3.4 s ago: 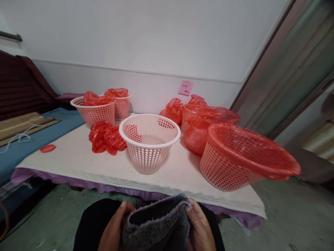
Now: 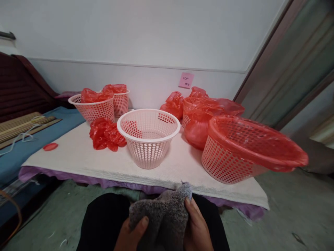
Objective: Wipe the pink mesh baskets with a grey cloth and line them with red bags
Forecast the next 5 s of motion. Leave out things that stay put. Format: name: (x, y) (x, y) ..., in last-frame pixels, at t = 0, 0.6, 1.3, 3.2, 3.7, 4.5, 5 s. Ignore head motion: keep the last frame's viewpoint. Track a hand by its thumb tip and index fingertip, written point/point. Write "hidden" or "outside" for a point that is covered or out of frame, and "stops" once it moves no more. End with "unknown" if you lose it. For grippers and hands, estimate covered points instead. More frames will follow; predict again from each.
grey cloth: (163, 218) (159, 209) (156, 207) (159, 209) (162, 214) (165, 213) (157, 218)
left hand: (142, 212)/(146, 212) (137, 199)/(140, 188) (136, 203)/(136, 193) (149, 182)/(151, 178) (154, 191)/(154, 185) (152, 211)/(156, 203) (148, 193)/(150, 188)
right hand: (186, 197)/(180, 188) (185, 193)/(180, 181) (178, 200)/(175, 184) (183, 202)/(168, 204) (177, 205)/(163, 202) (179, 205)/(175, 201) (176, 203)/(168, 202)

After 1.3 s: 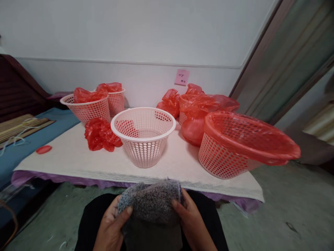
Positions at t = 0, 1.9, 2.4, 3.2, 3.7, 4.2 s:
grey cloth: (152, 206) (155, 207) (159, 212) (162, 211) (154, 217) (153, 217)
left hand: (132, 203)/(132, 192) (144, 181)/(147, 177) (150, 189)/(150, 184) (148, 210)/(153, 202) (144, 193)/(147, 187) (137, 191)/(143, 188)
right hand: (174, 198)/(171, 182) (180, 199)/(165, 202) (174, 203)/(161, 200) (176, 202)/(172, 198) (173, 200)/(165, 199) (170, 211)/(164, 203)

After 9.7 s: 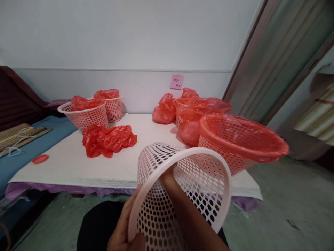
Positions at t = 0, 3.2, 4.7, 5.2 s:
grey cloth: hidden (161, 177) (154, 217) (159, 212)
empty pale pink mesh basket: hidden (179, 201) (170, 192) (171, 194)

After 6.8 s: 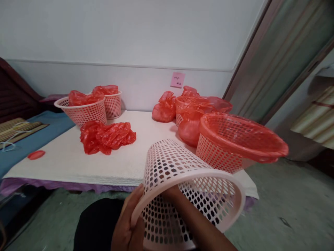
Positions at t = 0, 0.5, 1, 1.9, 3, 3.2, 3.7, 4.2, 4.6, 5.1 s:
grey cloth: (157, 195) (159, 195) (166, 205) (149, 191) (166, 173) (168, 170) (173, 184) (167, 194) (156, 184) (171, 180)
empty pale pink mesh basket: (184, 194) (181, 194) (174, 192) (171, 179) (178, 184) (179, 184) (172, 183) (164, 176) (173, 163) (179, 180)
left hand: (144, 209)/(143, 189) (137, 199)/(136, 182) (134, 177)/(133, 163) (133, 187)/(133, 177) (139, 199)/(138, 181) (138, 195)/(137, 178) (132, 180)/(130, 167) (129, 174)/(130, 163) (147, 185)/(149, 181) (141, 188)/(143, 178)

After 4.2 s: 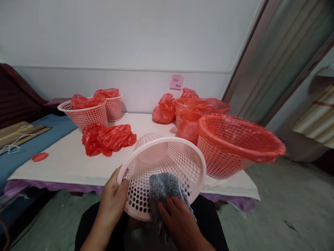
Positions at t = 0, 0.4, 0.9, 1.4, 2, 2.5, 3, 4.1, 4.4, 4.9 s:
grey cloth: (166, 195) (156, 184) (171, 180) (165, 176) (169, 174) (179, 193) (169, 195) (155, 190) (165, 176) (169, 171)
empty pale pink mesh basket: (162, 176) (171, 163) (177, 180) (180, 187) (181, 188) (176, 188) (164, 179) (172, 186) (176, 189) (178, 187)
left hand: (129, 175)/(129, 163) (146, 185)/(148, 181) (140, 188)/(142, 179) (143, 192)/(144, 176) (142, 188)/(145, 172) (136, 174)/(138, 165) (132, 164)/(132, 159) (134, 184)/(136, 171) (142, 190)/(145, 175) (140, 191)/(142, 175)
right hand: (165, 214)/(159, 203) (154, 205)/(149, 192) (173, 191)/(167, 190) (162, 178)/(159, 175) (167, 179)/(163, 176) (177, 215)/(179, 217) (167, 217)/(162, 208) (155, 208)/(148, 198) (166, 179)/(163, 176) (165, 176)/(164, 172)

